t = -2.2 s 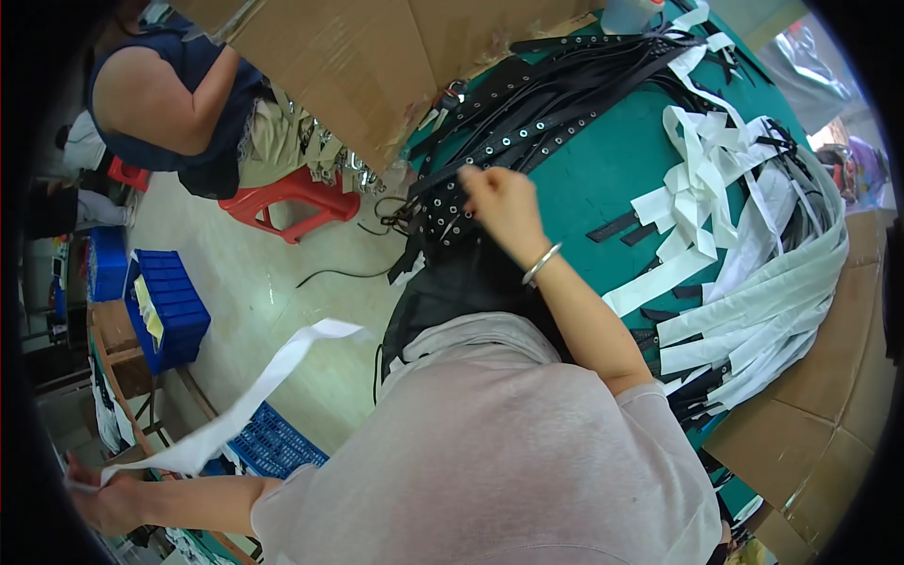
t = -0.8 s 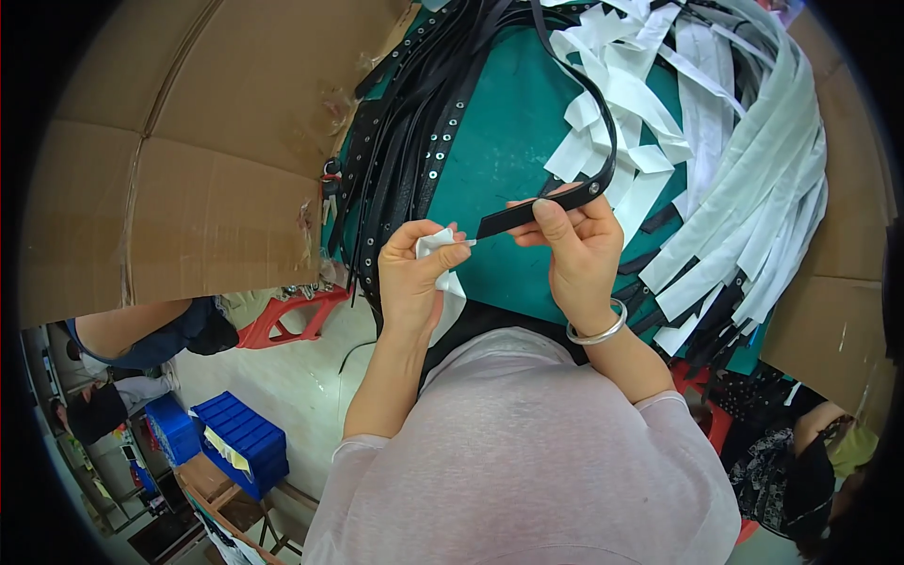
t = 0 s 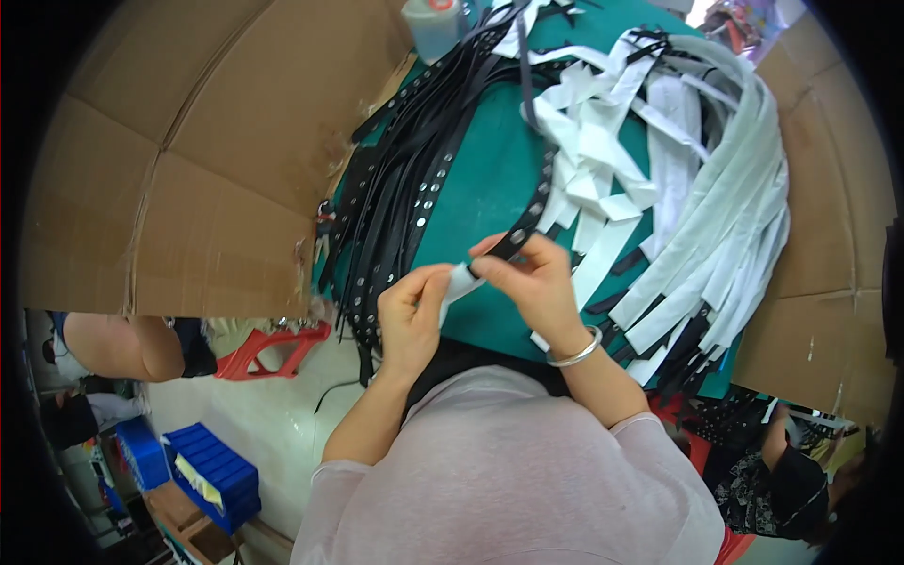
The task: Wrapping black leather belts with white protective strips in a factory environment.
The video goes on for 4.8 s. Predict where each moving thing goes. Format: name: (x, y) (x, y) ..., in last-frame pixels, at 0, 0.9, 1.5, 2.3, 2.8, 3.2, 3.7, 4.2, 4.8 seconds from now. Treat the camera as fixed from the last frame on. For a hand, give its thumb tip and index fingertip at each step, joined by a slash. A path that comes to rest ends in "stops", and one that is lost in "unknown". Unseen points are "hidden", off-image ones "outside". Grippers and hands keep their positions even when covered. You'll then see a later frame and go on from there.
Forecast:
black leather belt with eyelets: (547, 158) (515, 136) (569, 106) (552, 116) (566, 52) (500, 183) (482, 192) (463, 205) (479, 200)
white protective sleeve: (455, 287) (421, 331) (440, 304) (461, 310) (413, 279) (412, 334) (415, 368) (398, 373) (404, 348)
left hand: (440, 275)/(449, 270) (426, 301)/(444, 314) (455, 257)/(462, 276) (464, 326)/(449, 314) (355, 434)/(355, 433) (382, 329)/(389, 300) (421, 304)/(447, 334) (408, 302)/(429, 333) (436, 318)/(436, 326)
right hand: (477, 265)/(476, 252) (465, 254)/(455, 273) (535, 193)/(497, 187) (517, 198)/(507, 181) (517, 89)/(508, 74) (450, 256)/(439, 244) (450, 284)/(450, 285) (454, 223)/(451, 231) (457, 218)/(462, 210)

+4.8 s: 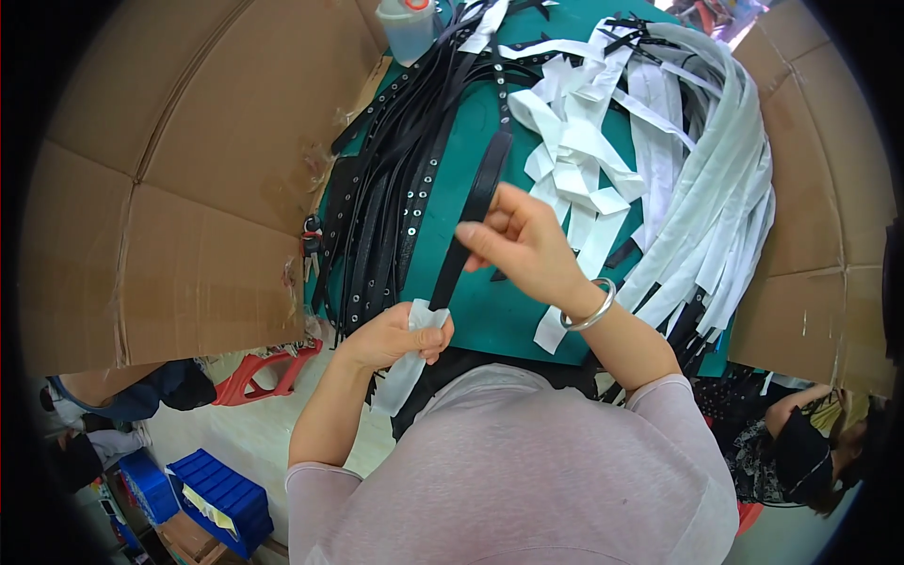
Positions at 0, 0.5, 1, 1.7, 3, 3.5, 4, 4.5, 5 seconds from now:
black leather belt with eyelets: (473, 212) (462, 239) (464, 246) (469, 261) (737, 222) hidden hidden hidden hidden
white protective sleeve: (407, 364) (413, 367) (418, 365) (424, 354) (729, 221) (716, 195) hidden hidden hidden
black leather belt with eyelets: hidden hidden hidden hidden hidden hidden (403, 349) (491, 215) (455, 256)
white protective sleeve: hidden hidden hidden hidden (569, 160) (555, 176) (298, 441) (408, 383) (461, 325)
left hand: (440, 336)/(439, 341) (449, 332)/(443, 343) (457, 326)/(448, 335) (465, 326)/(453, 334) (720, 246)/(711, 227) (536, 196)/(533, 183) (120, 524)/(103, 502) (408, 344)/(415, 341) (456, 312)/(441, 296)
right hand: (454, 235)/(457, 225) (442, 288)/(440, 289) (455, 232)/(434, 236) (482, 187)/(469, 190) (778, 5)/(779, 8) (598, 184)/(600, 185) (408, 386)/(415, 364) (530, 238)/(512, 256) (457, 325)/(463, 308)

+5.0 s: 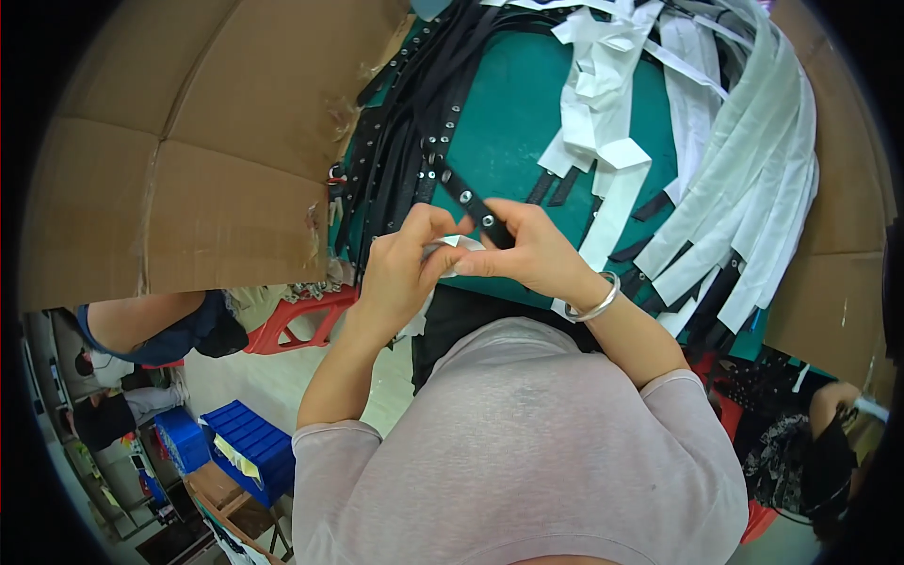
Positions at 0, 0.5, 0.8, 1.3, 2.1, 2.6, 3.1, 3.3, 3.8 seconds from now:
black leather belt with eyelets: (459, 191) (492, 135) (478, 158) (465, 155) (542, 92) (549, 90) (548, 124) (503, 141) (485, 150)
white protective sleeve: (449, 251) (466, 263) (501, 280) (471, 283) (476, 284) (482, 272) (451, 287) (446, 291) (428, 313)
left hand: (460, 248)/(445, 231) (400, 338)/(399, 338) (360, 390)/(359, 384) (490, 236)/(487, 225) (499, 275)/(487, 236) (499, 281)/(482, 242) (484, 261)/(463, 253) (476, 256)/(465, 255) (452, 290)/(459, 311)
right hand: (459, 260)/(469, 244) (522, 184)/(529, 201) (505, 216)/(526, 225) (489, 233)/(518, 234) (527, 166)/(516, 162) (532, 165)/(524, 161) (522, 190)/(508, 183) (493, 230)/(481, 228) (450, 235)/(437, 235)

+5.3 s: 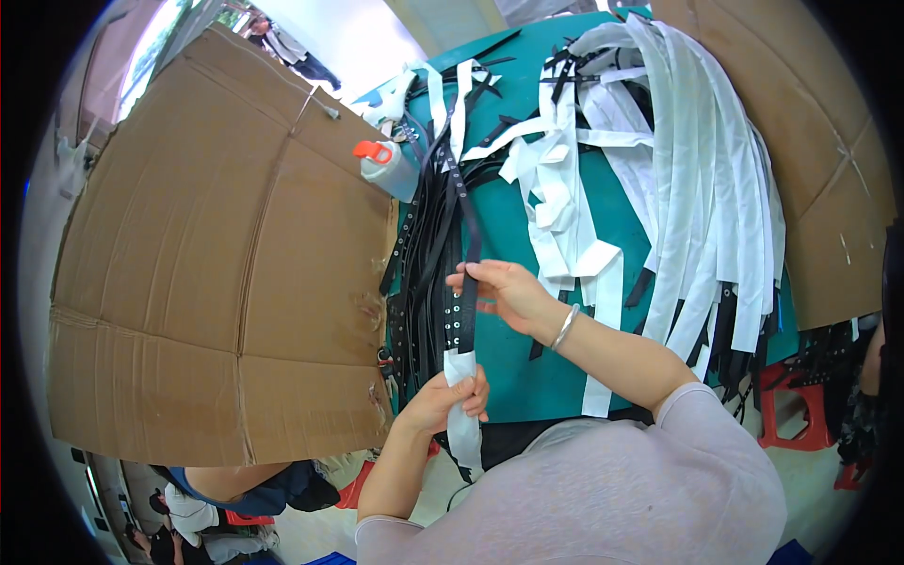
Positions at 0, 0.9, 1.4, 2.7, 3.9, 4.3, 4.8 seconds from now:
black leather belt with eyelets: (470, 275) (489, 284) (561, 288) (515, 274) (481, 231) (466, 255) (478, 278)
white protective sleeve: (463, 417) (476, 415) (506, 428) (505, 409) (501, 379) (500, 382) (495, 395)
left hand: (464, 378)/(468, 394) (511, 383)/(512, 356) (534, 405)/(511, 323) (506, 371)/(525, 381) (495, 321)/(509, 338) (491, 333)/(503, 336) (501, 352)/(516, 363)
right hand: (465, 263)/(453, 272) (491, 299)/(484, 298) (545, 343)/(538, 327) (509, 274)/(511, 285) (488, 88)/(499, 69) (547, 53)/(550, 47) (441, 218)/(429, 230)

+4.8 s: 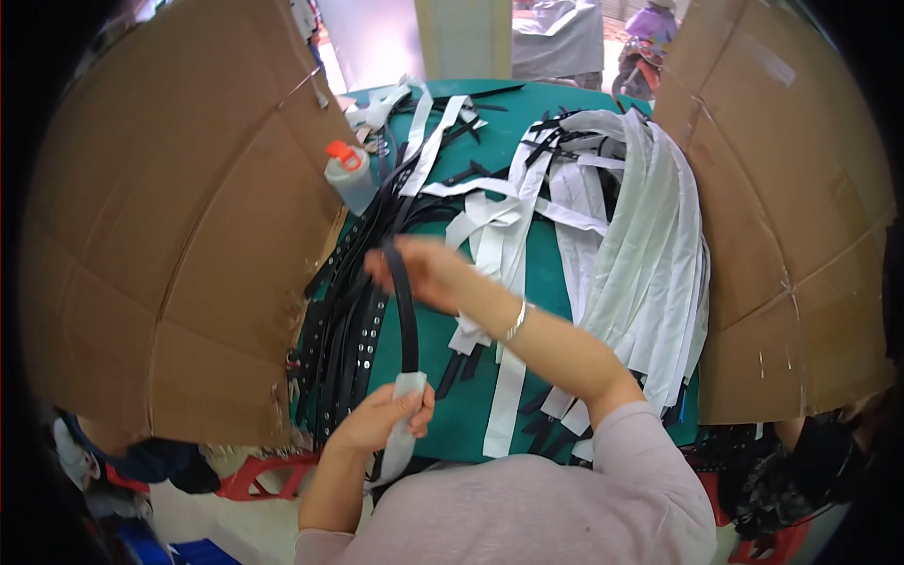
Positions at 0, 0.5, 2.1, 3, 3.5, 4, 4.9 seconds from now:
black leather belt with eyelets: (407, 318) (394, 322) hidden (441, 256) (426, 258) (314, 278) (393, 361)
white protective sleeve: (400, 431) (374, 426) (354, 347) (414, 416) (390, 387) (310, 414) (349, 450)
white protective sleeve: hidden hidden hidden (467, 289) (467, 289) (467, 311) (429, 188)
left hand: (413, 393)/(424, 405) (396, 377)/(408, 389) (359, 418)/(368, 406) (431, 373)/(448, 366) (404, 348)/(422, 345) (275, 380)/(298, 365) (345, 434)/(382, 436)
right hand: (389, 251)/(373, 258) (398, 296)/(394, 301) unknown

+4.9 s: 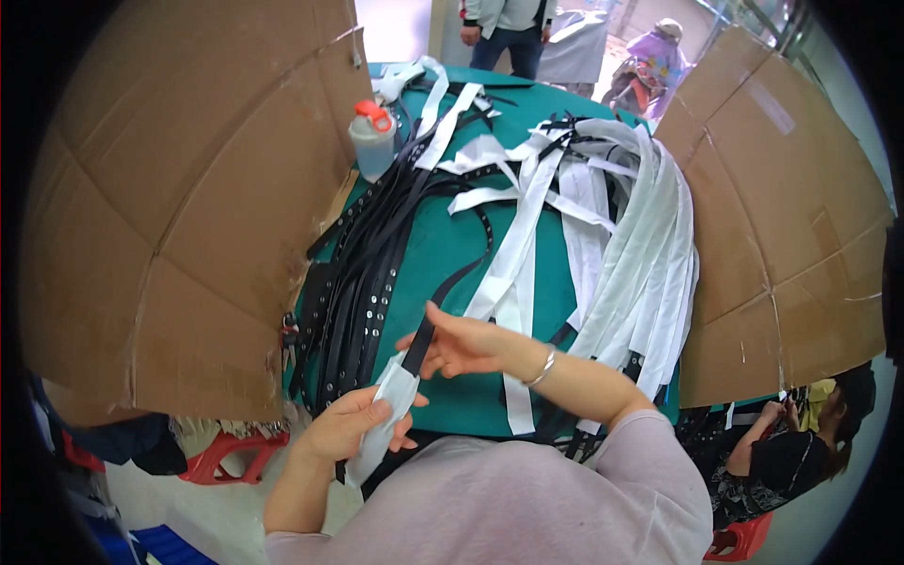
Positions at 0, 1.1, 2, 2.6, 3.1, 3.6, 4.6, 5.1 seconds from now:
black leather belt with eyelets: (428, 322) (421, 235) (529, 350) (539, 382) (506, 353) (519, 275) hidden hidden
white protective sleeve: (381, 417) (368, 399) (483, 391) (481, 419) (475, 386) (466, 352) hidden hidden
left hand: (382, 397)/(414, 400) (387, 305)/(438, 312) (482, 396)/(503, 411) (478, 415)/(492, 431) (478, 388)/(487, 402) (485, 343)/(493, 347) (503, 357)/(499, 310) (334, 309)/(318, 282)
right hand: (424, 297)/(404, 343) (427, 205)/(378, 204) (519, 352)/(485, 331) (521, 392)/(489, 374) (504, 354)/(488, 343) (534, 278)/(521, 274) (532, 293)/(540, 257) (506, 252)/(512, 224)

